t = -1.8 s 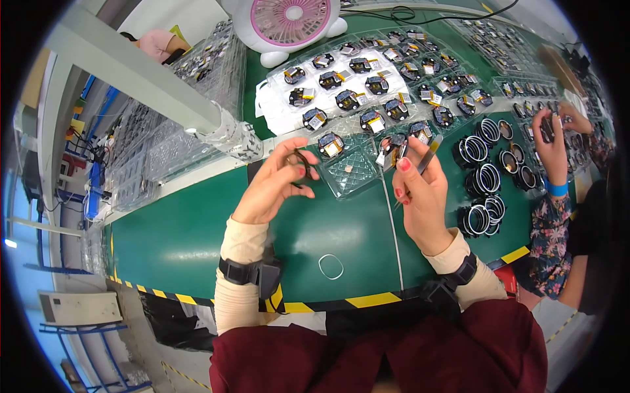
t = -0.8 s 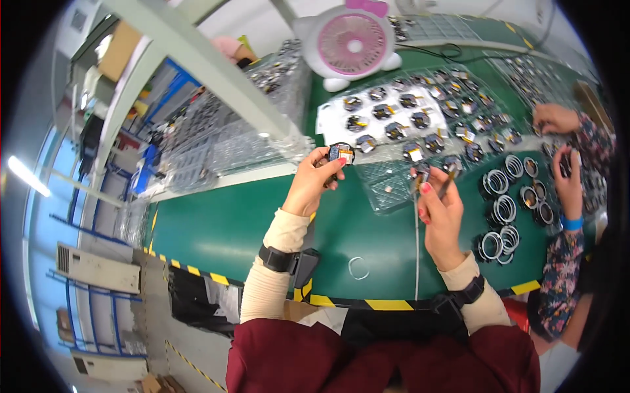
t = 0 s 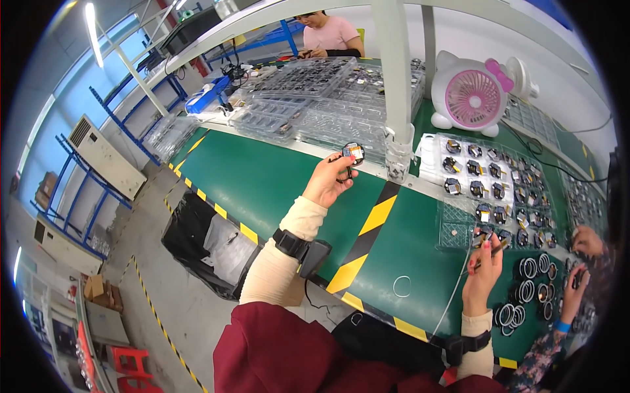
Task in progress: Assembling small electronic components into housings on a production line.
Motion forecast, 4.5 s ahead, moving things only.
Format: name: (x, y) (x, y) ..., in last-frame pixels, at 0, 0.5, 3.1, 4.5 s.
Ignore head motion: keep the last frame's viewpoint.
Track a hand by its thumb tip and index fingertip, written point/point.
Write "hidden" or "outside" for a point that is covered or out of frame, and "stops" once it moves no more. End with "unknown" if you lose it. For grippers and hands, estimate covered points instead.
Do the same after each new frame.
black ring-shaped watch housing: (345, 173) (332, 155) (302, 111) (296, 82)
round black watch module with battery: (481, 239) (481, 238) (478, 240) (465, 213)
round black watch module with battery: (352, 153) (337, 138) (304, 99) hidden
metal tweezers with yellow band: (493, 252) (495, 250) (490, 250) (479, 215)
left hand: (351, 158)/(352, 155) (334, 142)/(338, 141) (298, 102)/(303, 101) (295, 73)/(298, 74)
right hand: (488, 242)/(488, 231) (488, 241)/(489, 233) (486, 242)/(485, 233) (474, 212)/(471, 214)

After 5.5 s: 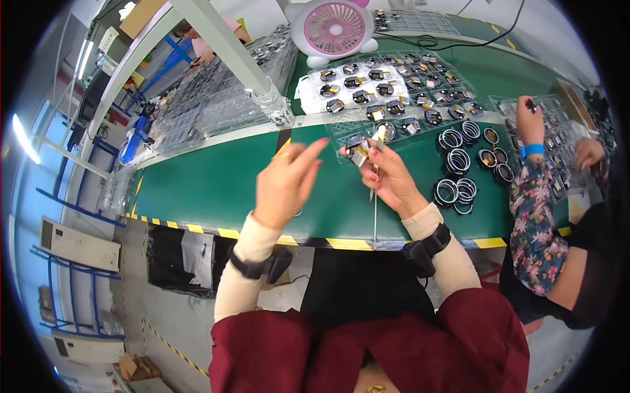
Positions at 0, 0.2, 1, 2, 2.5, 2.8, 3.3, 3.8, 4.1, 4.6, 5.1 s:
black ring-shaped watch housing: hidden hidden hidden (326, 140) (322, 136) (322, 136) (305, 142) (247, 142) (292, 148) (330, 147) (325, 140)
round black watch module with battery: (356, 148) (369, 139) (377, 152) (369, 111) (371, 121) (362, 126) (368, 127) (368, 125) (370, 116) (339, 135) (334, 140)
metal tweezers with yellow band: (377, 145) (388, 148) (390, 150) (381, 118) (381, 128) (381, 135) (387, 135) (388, 134) (386, 117) (375, 128) (363, 141)
left hand: (318, 173)/(320, 149) (289, 217)/(289, 200) (232, 200)/(233, 189) (310, 127)/(332, 128) (306, 127)/(328, 123) (307, 132)/(326, 123) (294, 137)/(314, 129) (237, 137)/(248, 132) (275, 138)/(296, 134) (316, 144)/(340, 133) (314, 141)/(329, 127)
right hand: (374, 148)/(358, 141) (386, 139)/(369, 135) (392, 148)/(375, 143) (381, 114)/(367, 112) (370, 130)/(372, 114) (360, 138)/(366, 122) (365, 140)/(372, 125) (368, 136)/(375, 123) (378, 121)/(374, 113) (343, 148)/(349, 126) (340, 151)/(342, 134)

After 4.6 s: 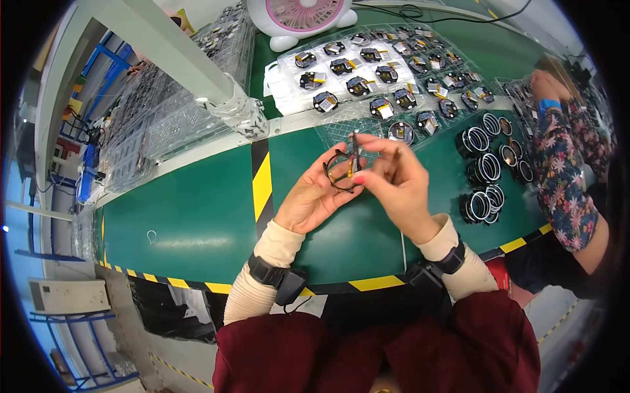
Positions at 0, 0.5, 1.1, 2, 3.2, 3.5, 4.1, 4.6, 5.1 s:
black ring-shaped watch housing: (340, 171) (329, 161) (341, 169) (306, 155) (337, 170) (338, 174) (338, 177) (339, 178) (337, 183)
round black watch module with battery: (354, 157) (347, 164) (353, 161) (345, 165) (342, 169) (341, 173) (341, 176) (341, 178) (339, 184)
metal tweezers with yellow band: (402, 143) (390, 164) (391, 172) hidden (360, 203) (357, 213) (355, 220) (354, 225) (349, 236)
left hand: (324, 174)/(346, 145) (318, 169)/(329, 138) (336, 177)/(347, 149) (323, 170)/(321, 139) (328, 181)/(336, 143) (325, 186)/(337, 145) (324, 190)/(338, 149) (326, 194)/(337, 151) (326, 205)/(338, 155)
right hand: (362, 175)/(368, 143) (358, 179)/(358, 155) (357, 177)/(362, 153) (350, 182)/(350, 162) (349, 188)/(346, 171) (345, 195)/(344, 177) (346, 200)/(343, 180) (347, 203)/(343, 182) (347, 207)/(342, 191)

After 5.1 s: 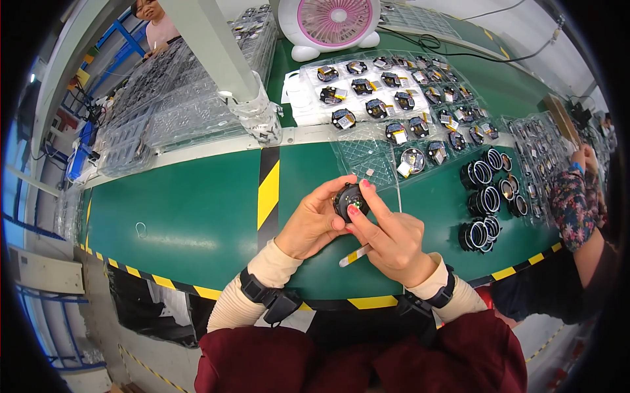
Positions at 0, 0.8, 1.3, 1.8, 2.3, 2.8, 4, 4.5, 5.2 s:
black ring-shaped watch housing: (349, 201) (352, 197) (352, 193) (348, 195) (351, 196) (351, 196) (346, 200) (340, 196) (354, 185)
round black watch module with battery: (351, 202) (354, 194) (352, 192) (348, 195) (352, 196) (352, 195) (346, 201) (340, 197) (354, 186)
metal tweezers with yellow band: (356, 254) (391, 213) (390, 204) (393, 195) (393, 194) (391, 198) (382, 196) (388, 200) (390, 192)
left hand: (339, 222)/(351, 173) (341, 205)/(348, 173) (350, 203)/(346, 187) (353, 207)/(346, 187) (346, 203)/(347, 174) (347, 202)/(343, 173) (342, 197)/(345, 182) (337, 194)/(337, 179) (343, 192)/(349, 169)
right hand: (355, 226)/(355, 210) (363, 207)/(365, 185) (364, 201)/(361, 187) (362, 202)/(357, 189) (364, 199)/(358, 182) (362, 200)/(356, 182) (359, 201)/(352, 186) (360, 201)/(356, 189) (365, 201)/(367, 188)

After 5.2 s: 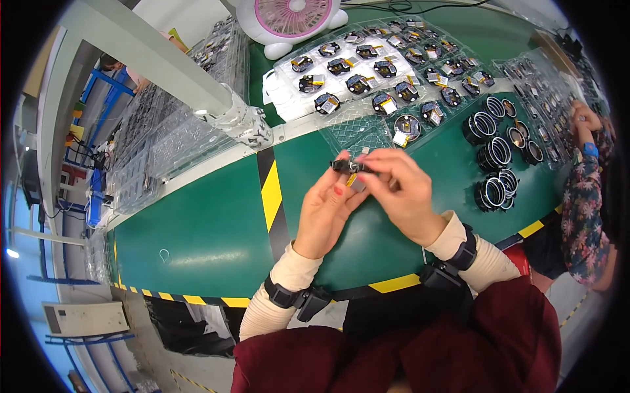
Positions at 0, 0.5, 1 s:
black ring-shaped watch housing: (348, 167) (350, 176) (351, 183)
round black watch module with battery: (348, 168) (351, 176) (352, 183)
left hand: (338, 177)/(342, 152) (350, 189)/(348, 156) (348, 191)/(350, 161)

